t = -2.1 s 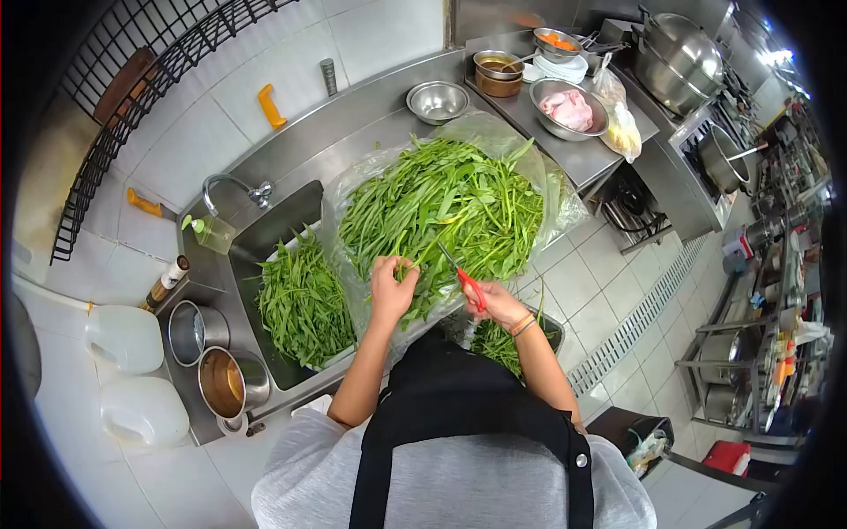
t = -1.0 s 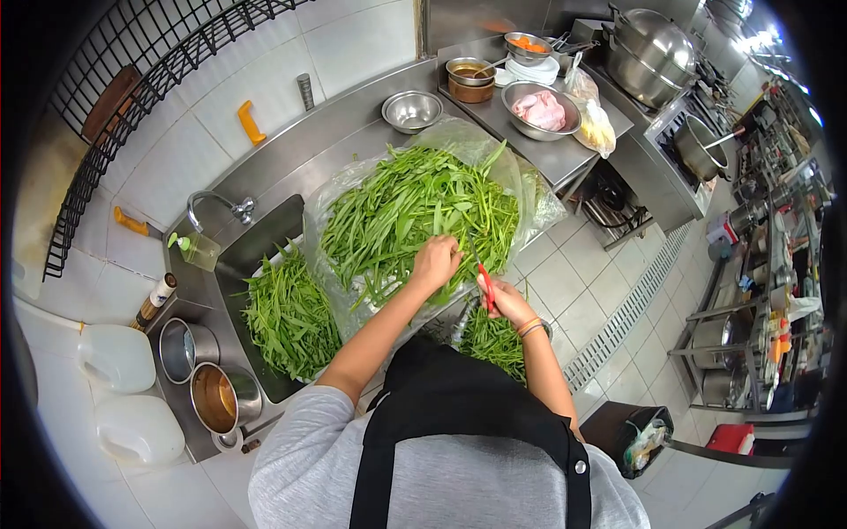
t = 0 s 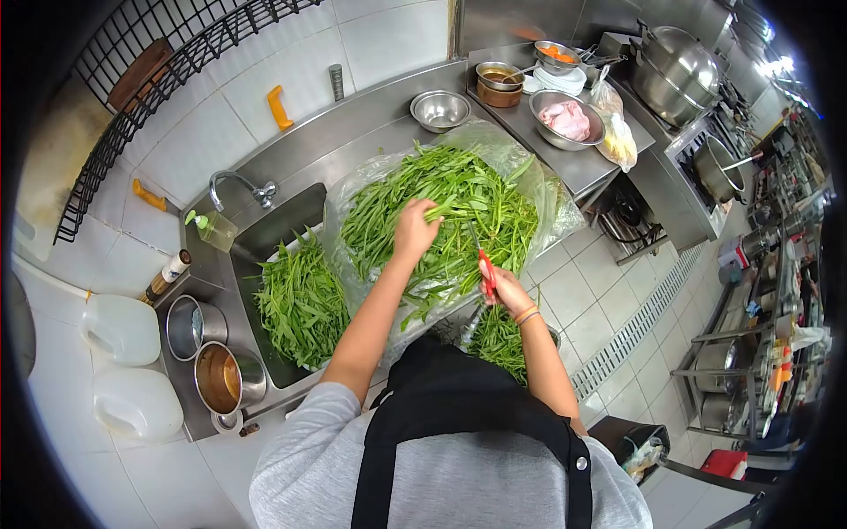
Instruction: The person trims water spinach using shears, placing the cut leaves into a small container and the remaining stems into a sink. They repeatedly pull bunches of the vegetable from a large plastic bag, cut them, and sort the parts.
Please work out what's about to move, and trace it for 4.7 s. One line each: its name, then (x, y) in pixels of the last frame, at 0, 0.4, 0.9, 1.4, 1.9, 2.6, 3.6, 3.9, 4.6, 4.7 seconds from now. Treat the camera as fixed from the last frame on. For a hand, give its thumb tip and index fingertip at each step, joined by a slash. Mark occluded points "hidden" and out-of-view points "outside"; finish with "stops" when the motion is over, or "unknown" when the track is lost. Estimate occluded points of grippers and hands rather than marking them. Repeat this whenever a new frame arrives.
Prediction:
red-handled scissors: (483, 262) (508, 257) (483, 281) (500, 271) (501, 282) (485, 273) (474, 274) (475, 274) (481, 273) (483, 272)
bunch of water spinach stalks: (438, 212) (473, 211) (446, 248) (465, 208) (475, 230) (456, 205) (331, 229) hidden hidden hidden
left hand: (436, 213)/(429, 206) (470, 223)/(465, 211) (453, 255)/(442, 247) (462, 217)/(461, 203) (480, 239)/(472, 228) (456, 216)/(454, 199) (335, 231)/(328, 221) (427, 233)/(435, 221) (413, 198)/(407, 196) (418, 193)/(412, 192)
right hand: (482, 261)/(484, 283) (506, 255)/(507, 277) (483, 285)/(482, 303) (503, 269)/(496, 294) (514, 287)/(495, 302) (484, 266)/(481, 289) (469, 282)/(470, 295) (470, 283)/(471, 297) (475, 284)/(478, 296) (478, 282)/(481, 295)

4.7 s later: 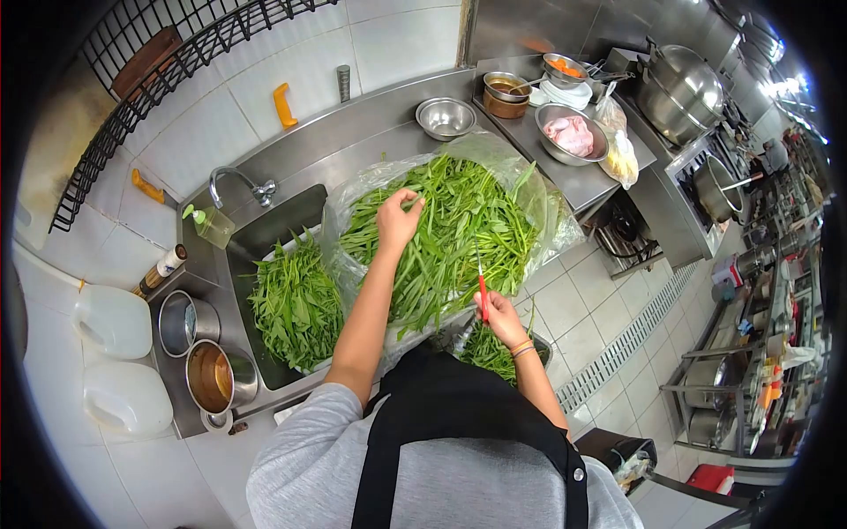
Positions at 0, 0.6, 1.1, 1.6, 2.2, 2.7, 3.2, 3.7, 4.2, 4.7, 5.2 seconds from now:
red-handled scissors: (482, 284) (482, 287) (486, 284) (473, 288) (464, 276) (475, 282) (476, 298) (467, 283) (460, 291) (454, 293) (456, 286)
bunch of water spinach stalks: (414, 202) (400, 246) (398, 229) (397, 238) (424, 241) (417, 239) (427, 245) (418, 252) (412, 256) (387, 265) (286, 255)
left hand: (421, 202)/(415, 200) (412, 239)/(409, 243) (407, 224)/(402, 222) (408, 234)/(392, 236) (433, 243)/(429, 237) (422, 242)/(412, 233) (434, 248)/(423, 239) (425, 255)/(415, 249) (416, 257)/(410, 255) (399, 263)/(393, 260) (310, 259)/(292, 250)
right hand: (477, 294)/(479, 307) (475, 301)/(486, 314) (476, 301)/(489, 314) (465, 306)/(479, 316) (463, 286)/(465, 301) (471, 287)/(474, 306) (481, 304)/(470, 322) (474, 287)/(467, 309) (464, 291)/(460, 314) (450, 304)/(458, 315) (452, 294)/(458, 310)

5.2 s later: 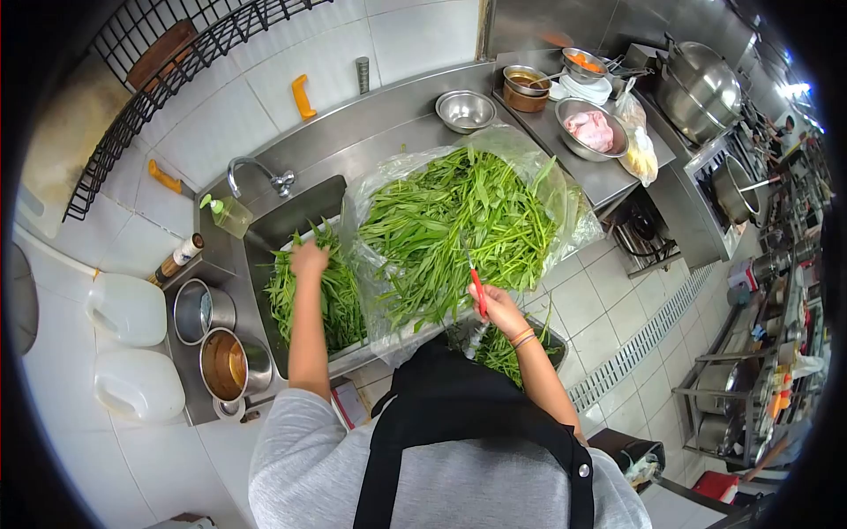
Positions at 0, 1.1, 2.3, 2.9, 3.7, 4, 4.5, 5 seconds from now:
red-handled scissors: (475, 279) (472, 284) (486, 275) (478, 278) (467, 282) (470, 280) (510, 282) (489, 265)
leafy water spinach sprig: hidden (434, 247) (424, 245) (437, 255) (427, 263) (435, 266) (309, 232) (305, 261)
left hand: (328, 249)/(310, 240) (433, 241)/(433, 233) (414, 234)/(423, 231) (446, 253)/(441, 249) (422, 255)/(423, 253) (433, 250)/(435, 253) (310, 233)/(304, 231) (325, 270)/(301, 260)
right hand: (470, 286)/(476, 303) (469, 290)/(475, 307) (483, 274)/(491, 295) (474, 286)/(483, 300) (470, 295)/(477, 305) (468, 294)/(479, 301) (508, 290)/(505, 304) (482, 278)/(499, 289)

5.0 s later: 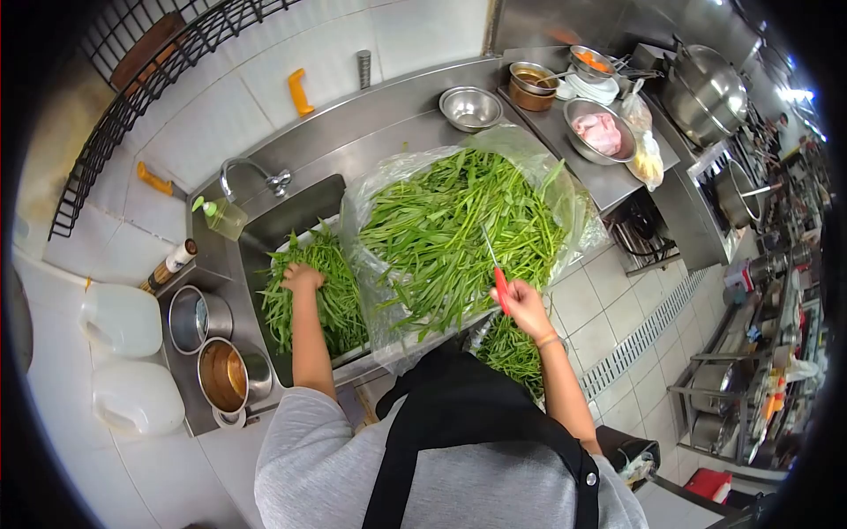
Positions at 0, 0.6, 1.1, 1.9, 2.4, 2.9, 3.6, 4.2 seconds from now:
red-handled scissors: (499, 276) (573, 316) (575, 346) (582, 344) (506, 274) (583, 345) (578, 362) (510, 294)
handful of water spinach stems: hidden hidden (499, 228) (453, 215) (346, 259) (538, 340) hidden hidden
left hand: (324, 275)/(299, 265) (485, 229)/(472, 216) (513, 264)/(502, 246) (460, 230)/(447, 225) (365, 250)/(370, 246) (538, 355)/(532, 346) (475, 267)/(468, 260) (450, 257)/(449, 254)
right hand: (492, 291)/(508, 301) (568, 325)/(566, 343) (571, 355)/(563, 367) (575, 357)/(576, 364) (498, 277)/(512, 291) (584, 348)/(578, 356) (571, 368)/(577, 377) (506, 299)/(507, 312)

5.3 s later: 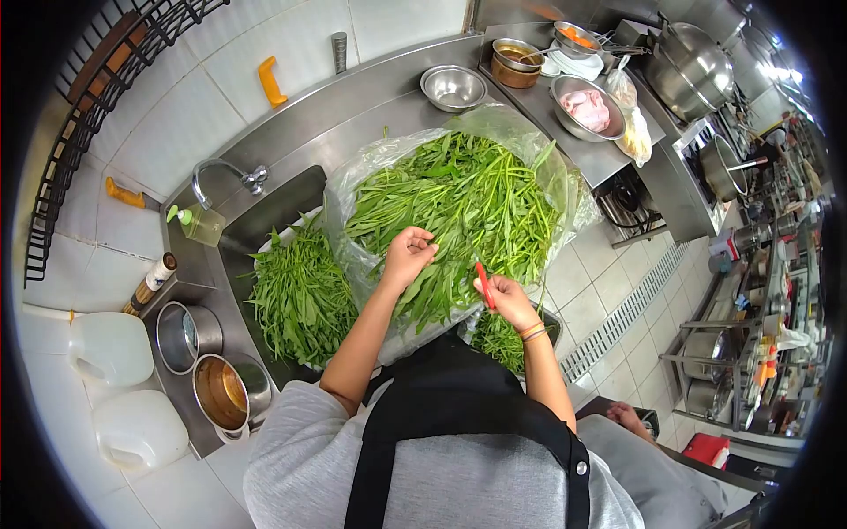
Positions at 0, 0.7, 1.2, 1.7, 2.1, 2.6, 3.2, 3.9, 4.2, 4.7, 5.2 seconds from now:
red-handled scissors: (482, 275) (475, 265) (508, 292) (518, 319) (694, 341) (732, 346) (535, 238) (476, 263) (497, 267) (489, 267) (493, 274)
leafy water spinach sprig: (435, 249) (438, 262) (280, 274) hidden hidden hidden hidden hidden hidden hidden hidden
long water spinach stalk: hidden hidden hidden hidden hidden hidden (445, 193) (431, 215) (404, 211) (450, 229) (442, 226)
left hand: (435, 246)/(432, 240) (440, 256)/(436, 250) (285, 277)/(273, 271) (446, 225)/(443, 216) (419, 195)/(408, 186) (424, 197)/(416, 190) (442, 204)/(442, 193) (432, 222)/(431, 218) (422, 215)/(413, 208) (462, 242)/(464, 233) (451, 228)/(441, 223)
right hand: (473, 283)/(486, 300) (473, 266)/(480, 285) (510, 296)/(504, 311) (513, 323)/(519, 335) (708, 336)/(688, 341) (743, 339)/(726, 349) (534, 254)/(535, 268) (473, 266)/(479, 284) (492, 267)/(488, 288) (484, 267)/(490, 289) (494, 271)/(489, 293)

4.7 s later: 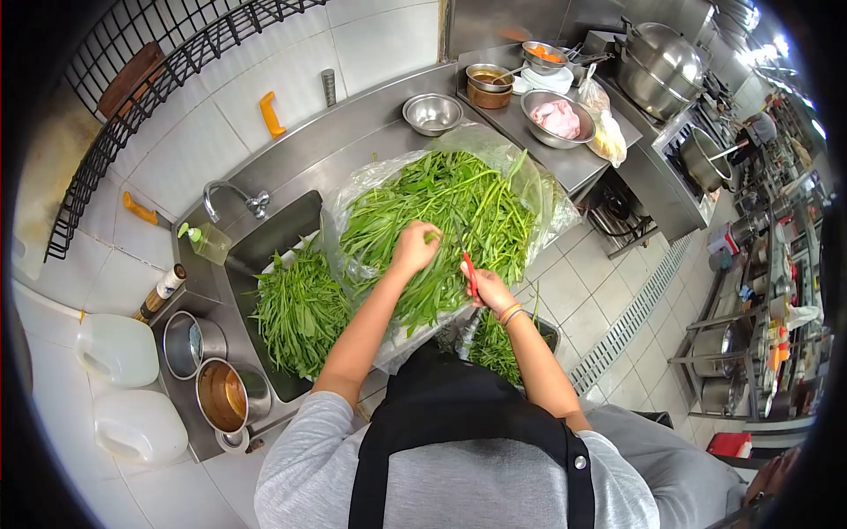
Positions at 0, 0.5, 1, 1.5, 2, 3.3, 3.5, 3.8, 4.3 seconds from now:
red-handled scissors: (467, 264) (469, 268) (466, 261) (461, 267) (462, 274) (445, 269) (464, 272) (465, 279) (454, 295)
long water spinach stalk: (431, 235) (422, 231) (419, 253) (395, 258) hidden hidden hidden hidden hidden
large leafy water spinach bunch: hidden hidden hidden hidden (400, 218) (396, 245) (403, 252) stops
left hand: (443, 246)/(445, 238) (430, 231)/(421, 228) (429, 251)/(421, 249) (407, 252)/(398, 251) (407, 211)/(390, 205) (437, 276)/(423, 267) (432, 277)/(413, 270) (389, 232)/(381, 223) (398, 246)/(391, 242)
right hand: (462, 264)/(470, 286) (469, 265)/(469, 288) (465, 262)/(469, 281) (457, 273)/(467, 285) (456, 280)/(464, 298) (439, 278)/(454, 291) (460, 283)/(476, 295) (459, 287)/(477, 301) (464, 293)/(456, 313)

